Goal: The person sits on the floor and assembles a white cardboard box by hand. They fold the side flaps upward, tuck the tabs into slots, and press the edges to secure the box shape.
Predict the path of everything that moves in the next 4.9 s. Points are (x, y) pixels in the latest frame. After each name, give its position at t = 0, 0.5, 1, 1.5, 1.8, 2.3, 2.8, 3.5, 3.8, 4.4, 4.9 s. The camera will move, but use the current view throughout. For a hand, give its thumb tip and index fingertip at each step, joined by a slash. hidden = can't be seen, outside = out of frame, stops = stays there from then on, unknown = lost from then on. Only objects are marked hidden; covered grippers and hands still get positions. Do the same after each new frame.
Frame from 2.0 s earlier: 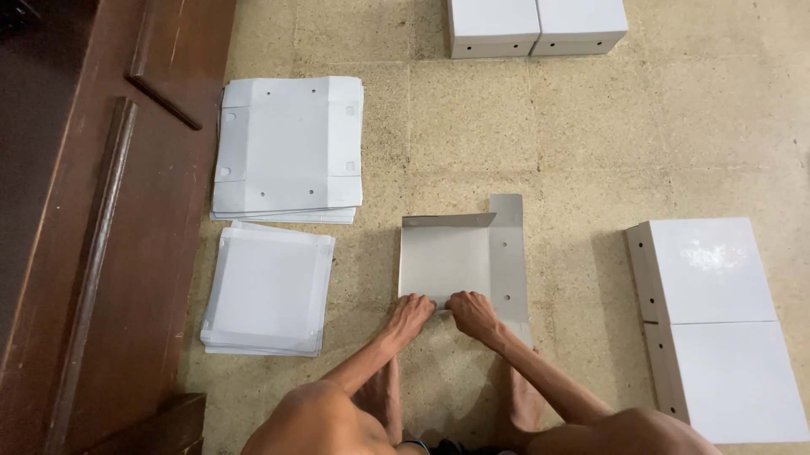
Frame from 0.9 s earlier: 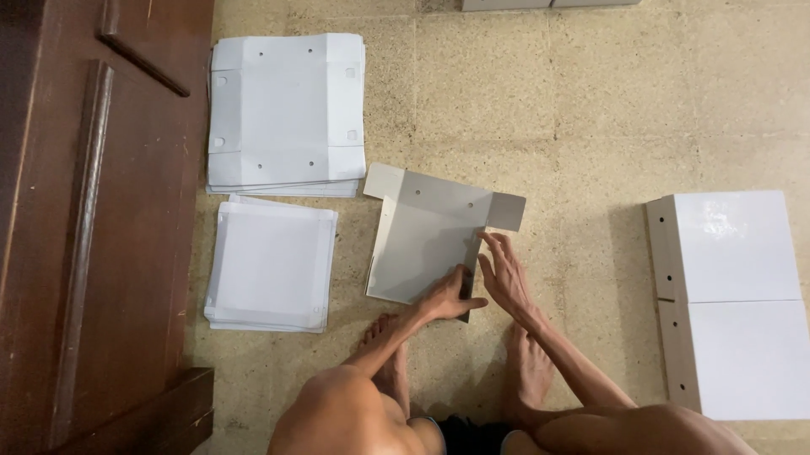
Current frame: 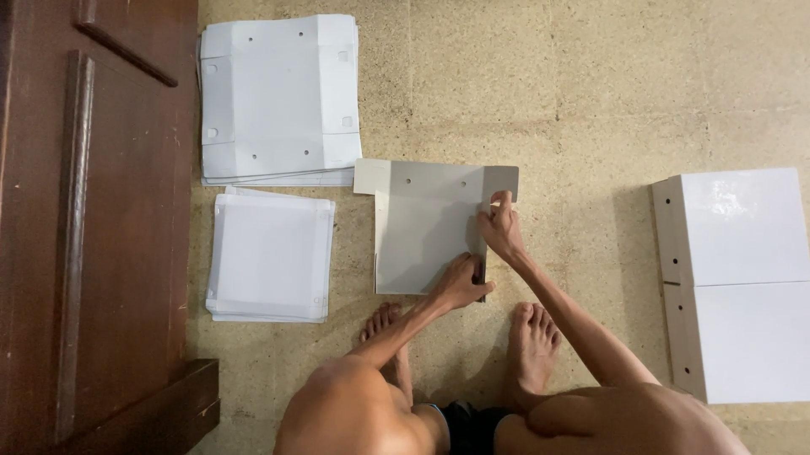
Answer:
white cardboard box with grey interior: (429, 240) (428, 234) (435, 242) (459, 238) (461, 239) (460, 237) (461, 236) (441, 235) (431, 237) stops
left hand: (496, 286)/(478, 278) (493, 287)/(476, 253) (483, 309)/(477, 283) (454, 303)/(456, 305) (458, 307)/(460, 298) (456, 304)/(459, 295) (456, 305)/(462, 294) (500, 283)/(476, 259) (488, 285)/(477, 263) (495, 282)/(486, 272) (494, 282)/(483, 272)
right hand: (486, 216)/(492, 202) (479, 260)/(488, 263) (486, 275)/(478, 243) (491, 284)/(489, 289) (511, 278)/(509, 278) (508, 277)/(509, 280) (501, 281)/(498, 278) (495, 268)/(492, 261) (487, 267)/(487, 256) (488, 264)/(489, 262) (492, 263)/(493, 263)

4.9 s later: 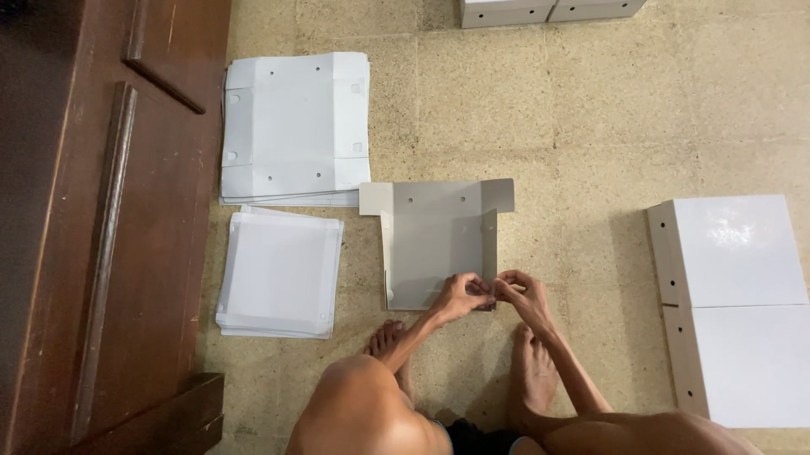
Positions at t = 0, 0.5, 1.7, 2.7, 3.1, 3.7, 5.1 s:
white cardboard box with grey interior: (437, 257) (437, 256) (438, 256) (440, 257) (442, 258) (452, 245) (477, 245)
left hand: (496, 300)/(485, 290) (495, 298)/(486, 293) (494, 299)/(487, 292) (494, 298)/(488, 292) (494, 307)/(488, 297) (457, 311)/(467, 305) (460, 294)/(455, 297)
right hand: (494, 281)/(495, 281) (487, 288)/(490, 283) (491, 297)/(495, 286) (493, 294)/(494, 290) (489, 296)/(493, 297) (486, 309)/(483, 290) (491, 297)/(486, 293)

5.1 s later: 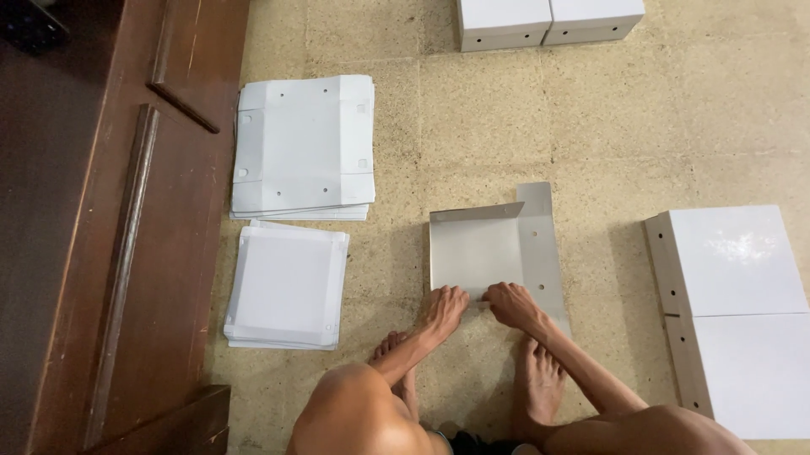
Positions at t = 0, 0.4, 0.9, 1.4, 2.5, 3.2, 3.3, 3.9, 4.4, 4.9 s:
white cardboard box with grey interior: (478, 255) (477, 253) (475, 254) (476, 256) (494, 238) (472, 213) (472, 213) (471, 211) stops
left hand: (463, 304)/(458, 307) (458, 310)/(456, 311) (459, 301)/(458, 303) (458, 305)/(458, 305) (474, 324)/(471, 325) (444, 291)/(431, 276) (445, 295)/(439, 280) (457, 301)/(458, 273) (459, 299)/(455, 264) (459, 301)/(449, 258)
right hand: (493, 305)/(488, 302) (510, 302)/(504, 297) (507, 304)/(503, 298) (488, 304)/(484, 301) (575, 253)/(596, 234) (522, 284)/(526, 268) (512, 286)/(512, 270) (482, 298)/(490, 268) (482, 296)/(498, 264) (480, 288)/(494, 254)

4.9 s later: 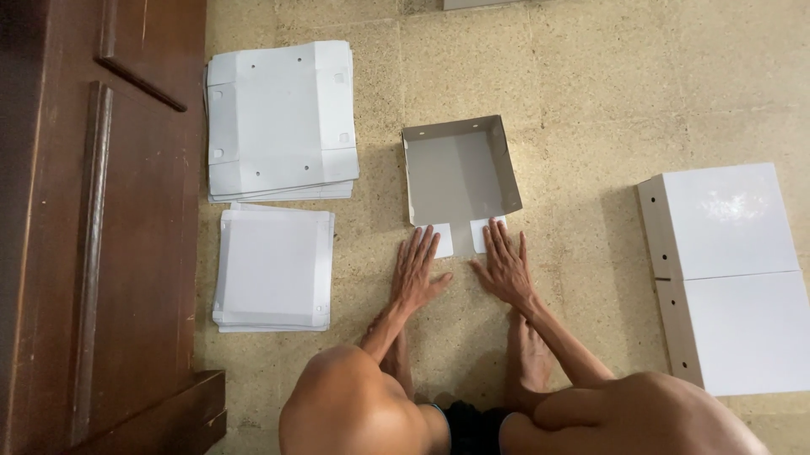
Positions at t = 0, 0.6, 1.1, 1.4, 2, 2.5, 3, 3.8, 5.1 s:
left hand: (449, 276)/(437, 233) (451, 276)/(449, 234) (444, 278)/(450, 247) (446, 274)/(441, 236) (446, 272)/(441, 234) (437, 277)/(435, 242) (442, 266)/(436, 231) (436, 272)/(423, 263) (421, 263)/(406, 255)
right hand: (469, 262)/(483, 226) (470, 255)/(482, 221) (473, 273)/(486, 238) (475, 265)/(484, 232) (476, 259)/(489, 226) (485, 275)/(495, 242) (479, 261)/(490, 228) (486, 273)/(495, 248) (501, 260)/(511, 252)

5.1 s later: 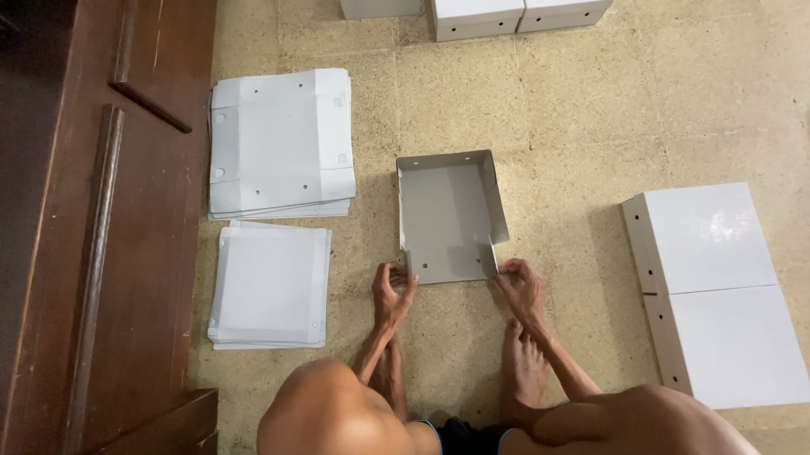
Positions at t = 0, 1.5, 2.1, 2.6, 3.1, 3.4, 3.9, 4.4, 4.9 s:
white cardboard box with grey interior: (448, 207) (448, 222) (449, 222) (449, 222) (454, 226) stops
left hand: (416, 277)/(401, 270) (436, 266)/(431, 270) stops
right hand: (493, 274)/(503, 266) (504, 244)/(511, 251) (481, 266)/(475, 264) (455, 268)/(454, 268) (480, 268)/(476, 267) (455, 275)/(454, 269) (480, 270)/(478, 268) (455, 271)/(453, 271) (479, 266)/(477, 267)

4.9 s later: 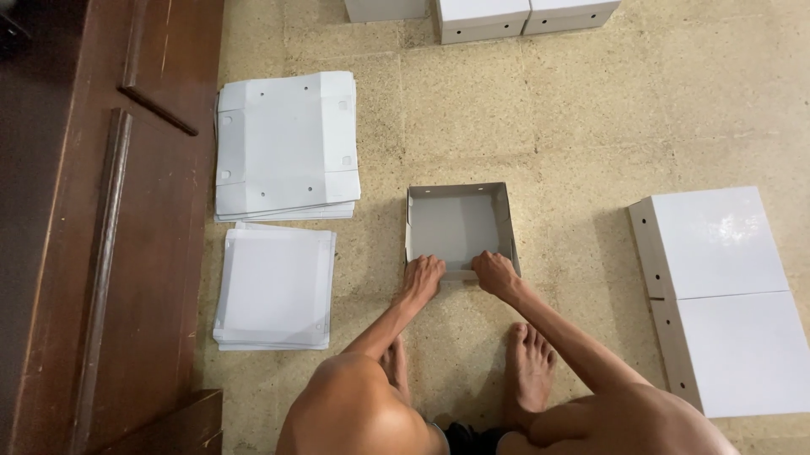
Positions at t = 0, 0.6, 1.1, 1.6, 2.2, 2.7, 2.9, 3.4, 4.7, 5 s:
right hand: (485, 271)/(482, 272) (481, 272)/(476, 271) (467, 278)/(463, 274) (488, 274)/(485, 270) (469, 277)/(465, 271) (478, 276)/(474, 270) (463, 278)/(460, 273) (485, 275)/(483, 270) (457, 278)/(457, 275) (478, 270)/(474, 271)

